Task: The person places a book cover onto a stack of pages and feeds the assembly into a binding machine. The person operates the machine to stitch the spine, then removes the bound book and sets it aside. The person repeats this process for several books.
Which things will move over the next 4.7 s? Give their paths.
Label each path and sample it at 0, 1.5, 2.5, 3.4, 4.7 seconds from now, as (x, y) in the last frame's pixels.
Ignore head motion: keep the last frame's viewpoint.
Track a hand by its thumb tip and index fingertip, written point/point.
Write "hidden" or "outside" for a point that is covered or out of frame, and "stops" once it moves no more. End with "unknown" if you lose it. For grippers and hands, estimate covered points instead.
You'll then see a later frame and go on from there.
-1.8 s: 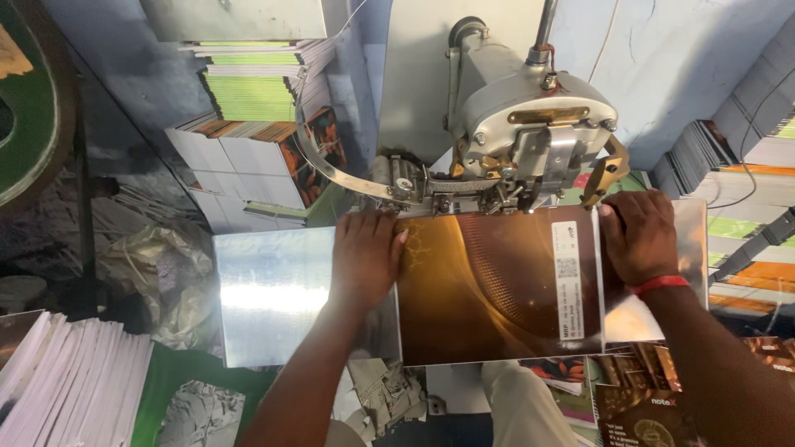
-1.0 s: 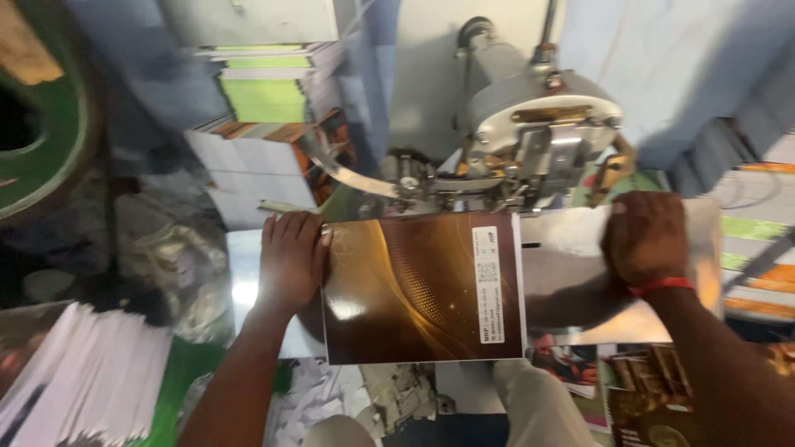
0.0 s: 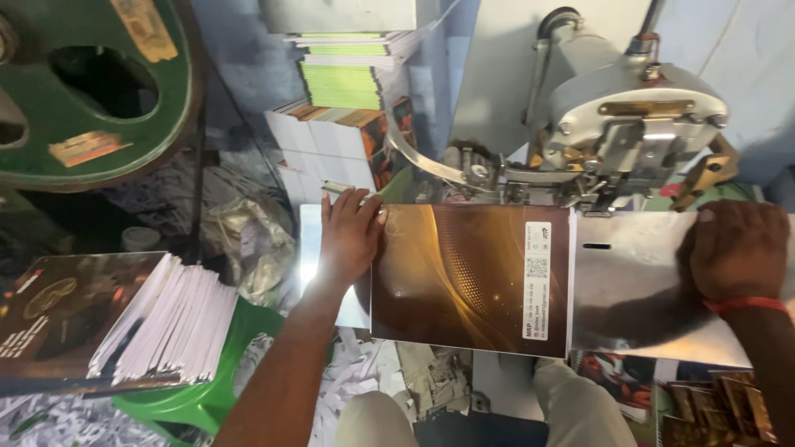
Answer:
glossy brown and gold notebook: (472, 278) (594, 287) (514, 281) (401, 272) (391, 272)
left hand: (387, 208)/(383, 191) (505, 223)/(500, 201) (424, 222)/(420, 201) (329, 208)/(331, 189) (384, 225)/(389, 202)
right hand: (700, 194)/(703, 209) (681, 217)/(690, 208) (724, 217)/(725, 205) (727, 222)/(737, 197) (674, 337)/(692, 215)

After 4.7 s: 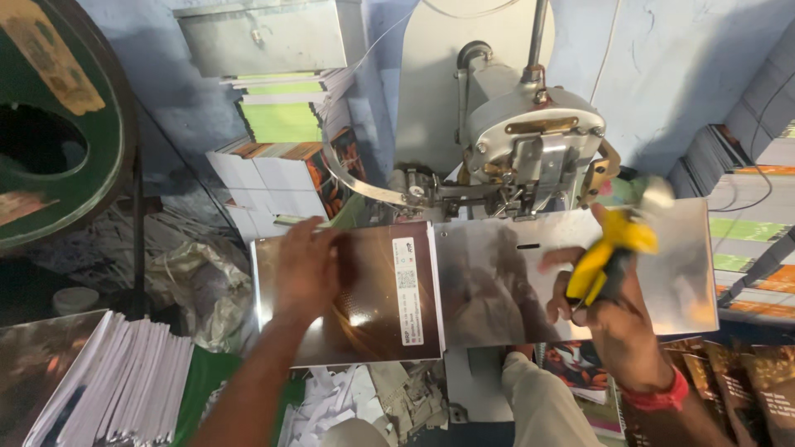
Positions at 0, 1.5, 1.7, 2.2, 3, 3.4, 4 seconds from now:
yellow and black pliers: (611, 252) (477, 254) (476, 248) (476, 253) (492, 279) (510, 264) (518, 272)
left hand: (334, 252)/(336, 229) (442, 241)/(441, 239) (444, 242)/(442, 240) (475, 228)/(472, 249) (481, 228)/(482, 229) (486, 213)/(488, 219) (496, 218)/(490, 228)
right hand: (586, 316)/(586, 211) (473, 278)/(467, 270) (473, 274)/(473, 266) (463, 267)/(462, 277) (488, 311)/(472, 285) (508, 292)/(503, 285) (518, 309)/(501, 289)

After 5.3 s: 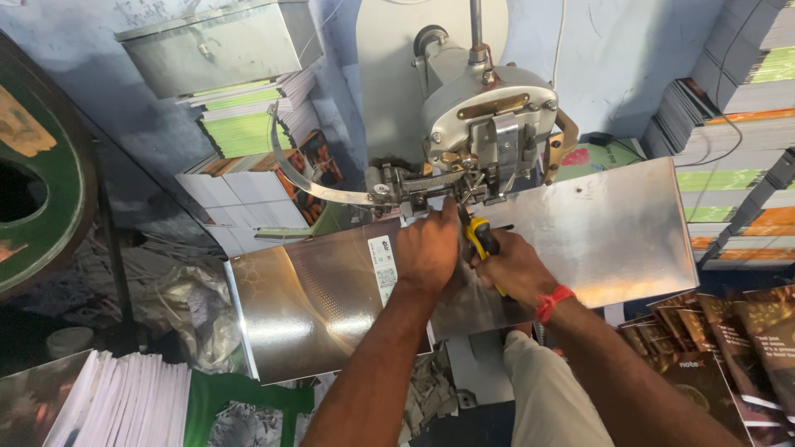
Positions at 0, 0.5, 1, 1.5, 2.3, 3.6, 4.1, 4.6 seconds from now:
yellow and black pliers: (481, 240) (483, 239) (473, 253) (455, 252) (447, 239) (461, 237) stops
left hand: (445, 225)/(446, 203) (446, 224)/(443, 217) (416, 255)/(417, 249) (308, 222)/(297, 221) (357, 226)/(351, 224) (459, 212)/(454, 237) (459, 211)/(456, 239) (456, 212)/(459, 230)
right hand: (482, 270)/(476, 261) (487, 271)/(478, 259) (474, 275)/(466, 257) (458, 280)/(447, 271) (444, 265)/(444, 266) (455, 258)/(448, 257) stops

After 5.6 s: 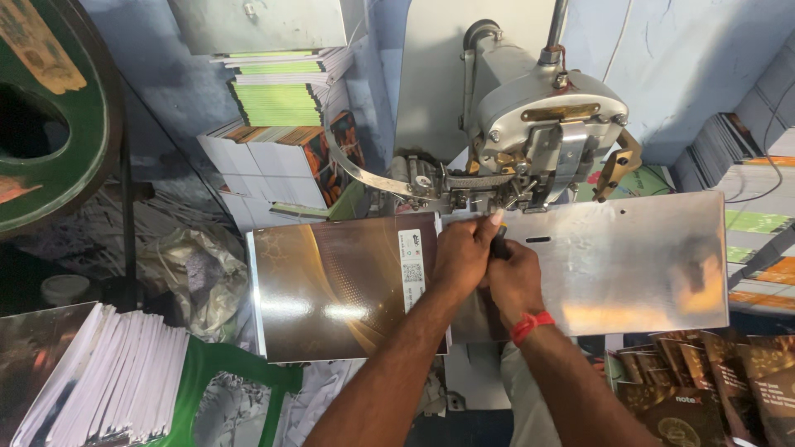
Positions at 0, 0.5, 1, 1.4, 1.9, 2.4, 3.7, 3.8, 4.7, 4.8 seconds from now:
left hand: (498, 215)/(489, 239) (500, 219)/(492, 240) (492, 219)/(488, 235) (494, 219)/(488, 239) (495, 219)/(490, 241) (495, 220)/(494, 232) (489, 218)/(488, 230) (488, 220)/(487, 231) (486, 225)/(485, 235) (485, 225)/(485, 236)

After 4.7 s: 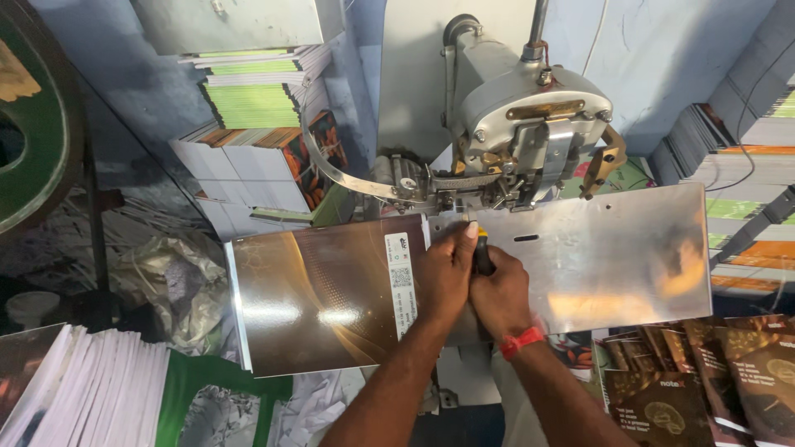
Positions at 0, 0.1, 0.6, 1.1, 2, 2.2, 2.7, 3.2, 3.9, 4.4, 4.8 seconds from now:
yellow and black pliers: (481, 252) (481, 250) (481, 252) (482, 249) (478, 250) (477, 248) (479, 250) (476, 245) (479, 256) (494, 251) (470, 265)
left hand: (474, 227)/(474, 236) (473, 227)/(473, 237) (475, 223)/(474, 240) (473, 225)/(470, 226) (473, 229)/(473, 238) (471, 224)/(471, 238) (474, 227)/(476, 238) (456, 239)/(448, 227) (417, 280)/(424, 265) (417, 273)/(423, 262) (418, 268)/(423, 260)
right hand: (475, 264)/(473, 264) (477, 264)/(474, 262) (473, 263)/(470, 264) (476, 266)/(472, 262) (476, 265)/(472, 257) (474, 263)/(470, 255) (475, 265)/(471, 259) (473, 268)/(486, 248) (475, 287)/(466, 262) (485, 271)/(484, 270) (476, 290)/(472, 263)

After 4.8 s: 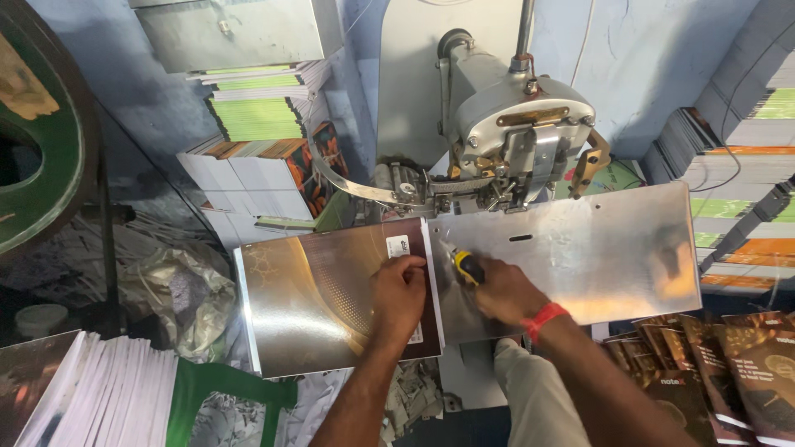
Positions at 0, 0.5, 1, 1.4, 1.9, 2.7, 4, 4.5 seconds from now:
yellow and black pliers: (467, 266) (476, 253) (470, 242) (469, 244) (469, 243) (471, 244) (480, 236) (470, 237)
left hand: (418, 269)/(423, 261) (417, 268)/(422, 262) (418, 269)/(423, 263) (429, 264)/(430, 255) (443, 218)/(438, 222) (451, 233)/(448, 242) (489, 233)/(478, 243) (473, 238)/(476, 245)
right hand: (473, 289)/(469, 264) (477, 283)/(474, 272) (470, 269)/(467, 259) (467, 275)/(464, 259) (469, 274)/(463, 257) (468, 275)/(465, 253) (477, 256)/(469, 250) (473, 256)/(468, 251)

